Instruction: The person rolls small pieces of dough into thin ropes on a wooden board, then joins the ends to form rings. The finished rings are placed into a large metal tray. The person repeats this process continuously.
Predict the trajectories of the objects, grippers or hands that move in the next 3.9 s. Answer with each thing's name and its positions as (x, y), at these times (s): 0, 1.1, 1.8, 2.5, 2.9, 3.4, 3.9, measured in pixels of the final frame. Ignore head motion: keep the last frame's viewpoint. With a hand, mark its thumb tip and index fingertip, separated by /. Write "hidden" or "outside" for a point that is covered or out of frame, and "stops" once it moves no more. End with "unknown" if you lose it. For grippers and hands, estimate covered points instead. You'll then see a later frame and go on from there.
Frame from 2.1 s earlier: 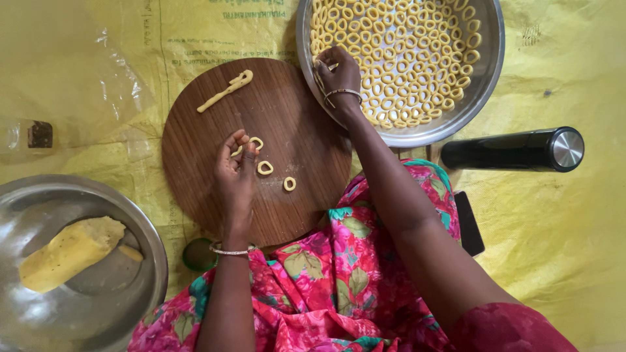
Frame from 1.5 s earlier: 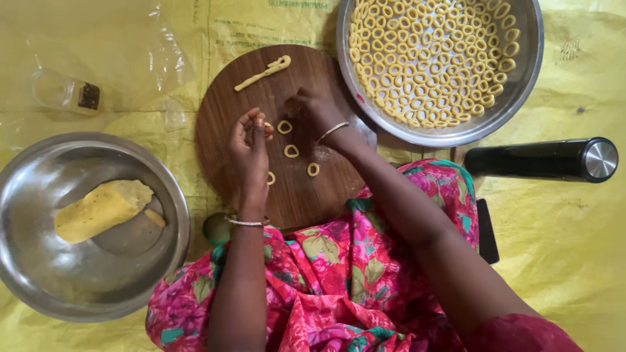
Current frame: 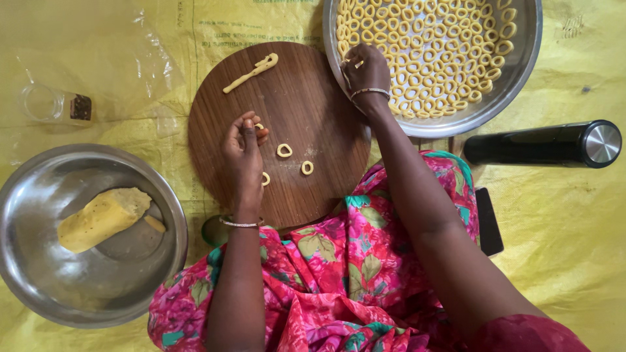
right hand: (345, 64)/(351, 60) (346, 65)/(350, 51) (349, 65)/(347, 53) (345, 70)/(340, 59) (287, 142)/(279, 132) (325, 80)/(320, 73) (351, 66)/(354, 60)

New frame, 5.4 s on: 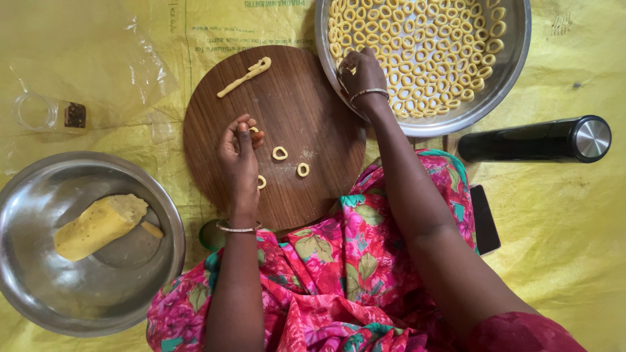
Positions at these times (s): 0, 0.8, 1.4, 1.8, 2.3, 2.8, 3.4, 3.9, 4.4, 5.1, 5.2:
small yellow dough ring: (280, 154) (280, 154) (280, 154) (280, 154) (280, 154) (280, 154) (280, 154) (280, 154) (280, 154) (276, 120) (276, 122)
left hand: (244, 125)/(249, 117) (243, 123)/(249, 116) (243, 123)/(250, 117) (243, 123)/(249, 116) (242, 123)/(248, 116) (241, 123)/(248, 116) (240, 125)/(247, 118) (237, 127)/(243, 120) (238, 127)/(245, 121) (265, 137)/(269, 129) (267, 137)/(269, 128)
right hand: (346, 70)/(347, 68) (344, 62)/(344, 63) (344, 65)/(345, 64) (343, 67)/(344, 63) (343, 69)/(343, 66) (333, 68)/(340, 62) (361, 116)/(372, 106) (337, 96)/(347, 93) (274, 155)/(271, 150) (282, 121)/(281, 119) (282, 122)/(280, 121)

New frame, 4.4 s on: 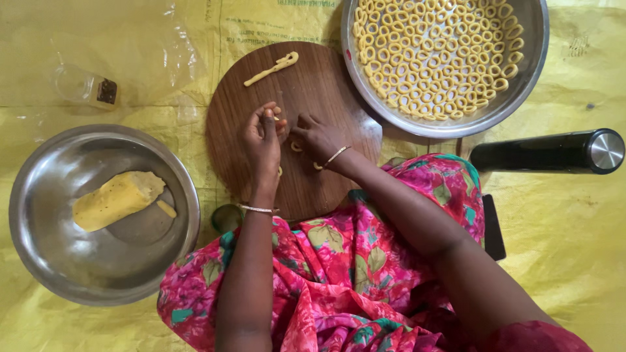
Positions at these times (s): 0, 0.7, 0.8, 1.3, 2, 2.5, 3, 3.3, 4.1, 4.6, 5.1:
small yellow dough ring: (296, 147) (300, 113) (299, 114) (295, 115) (300, 111) (373, 51) (367, 54) (367, 54) hidden hidden hidden
small yellow dough ring: (319, 164) (319, 164) (319, 164) (319, 164) (319, 164) (319, 164) (319, 164) (319, 164) (319, 164) (312, 134) (380, 59)
left hand: (268, 111)/(274, 106) (292, 123)/(295, 117) (294, 123)/(295, 115) (290, 119)/(292, 117) (293, 122)/(291, 106) (292, 120)/(290, 108) (294, 117)/(292, 106) (293, 117)/(291, 106) (288, 117)/(287, 108) (291, 119)/(290, 109) (294, 117)/(288, 104)
right hand: (297, 143)/(294, 137) (310, 110)/(308, 108) (309, 110)/(307, 109) (306, 116)/(302, 109) (312, 109)/(314, 106) (369, 43)/(376, 41) (359, 46)/(366, 43) (359, 47)/(366, 44) (316, 151)/(313, 148) (323, 132)/(321, 126) (375, 56)/(381, 50)

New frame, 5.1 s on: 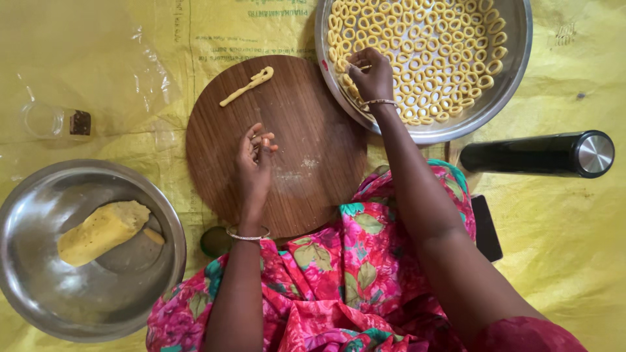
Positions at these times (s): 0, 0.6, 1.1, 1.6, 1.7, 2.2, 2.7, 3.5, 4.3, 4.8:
small yellow dough ring: (255, 141) (252, 138) (252, 143) (243, 149) (245, 149) (256, 139) (272, 142) stops
left hand: (267, 141)/(260, 127) (265, 141)/(253, 125) (246, 140)/(242, 130) (242, 156)/(239, 146) (241, 157)/(239, 143) (246, 143)/(241, 136) (257, 139)/(258, 132) (260, 139)/(263, 135) stops
right hand: (349, 67)/(354, 61) (342, 70)/(342, 69) (342, 72)/(343, 67) (252, 153)/(244, 141) (249, 156)/(244, 143) (266, 136)/(265, 131) (279, 139)/(281, 135) stops

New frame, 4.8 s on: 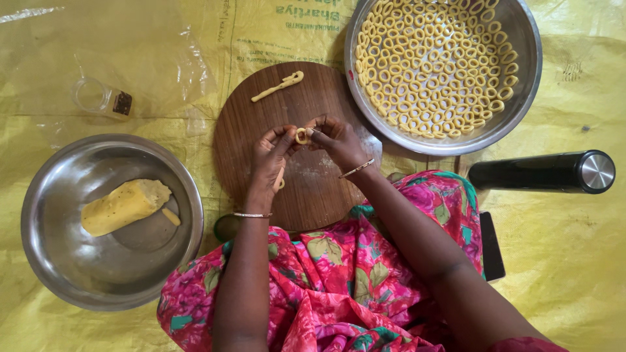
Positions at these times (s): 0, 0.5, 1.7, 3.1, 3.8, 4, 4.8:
small yellow dough ring: (302, 136) (305, 134) (305, 136) (302, 135) (298, 132) (296, 133) (387, 75)
right hand: (310, 132)/(308, 128) (312, 129)/(309, 126) (310, 130)/(308, 127) (309, 130)/(308, 125) (312, 125)/(308, 120) (309, 133)/(303, 127) (376, 74)/(378, 73)

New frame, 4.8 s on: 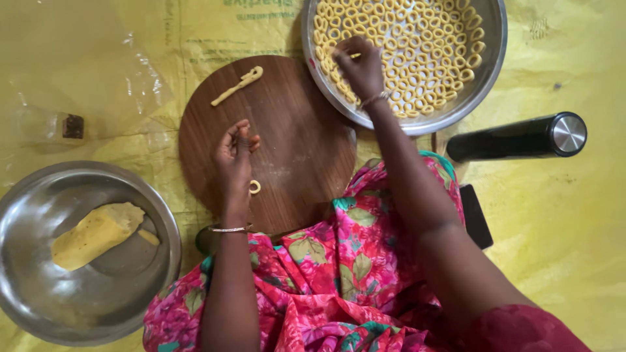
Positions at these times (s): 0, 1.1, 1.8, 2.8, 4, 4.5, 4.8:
small yellow dough ring: (348, 56) (343, 78) hidden hidden hidden hidden hidden
small yellow dough ring: (254, 187) (254, 187) (254, 187) (256, 181) (272, 145) (278, 113) (347, 50)
left hand: (244, 131)/(247, 124) (246, 129)/(251, 124) (252, 174)/(245, 166) (248, 172)/(249, 166) (270, 146)/(266, 139) (257, 134)/(256, 128) (252, 130)/(254, 125)
right hand: (337, 56)/(339, 55) (341, 76)/(340, 76) (344, 77)/(346, 74) (282, 146)/(278, 139) (296, 117)/(294, 112) (284, 117)/(289, 113) (339, 48)/(344, 46)

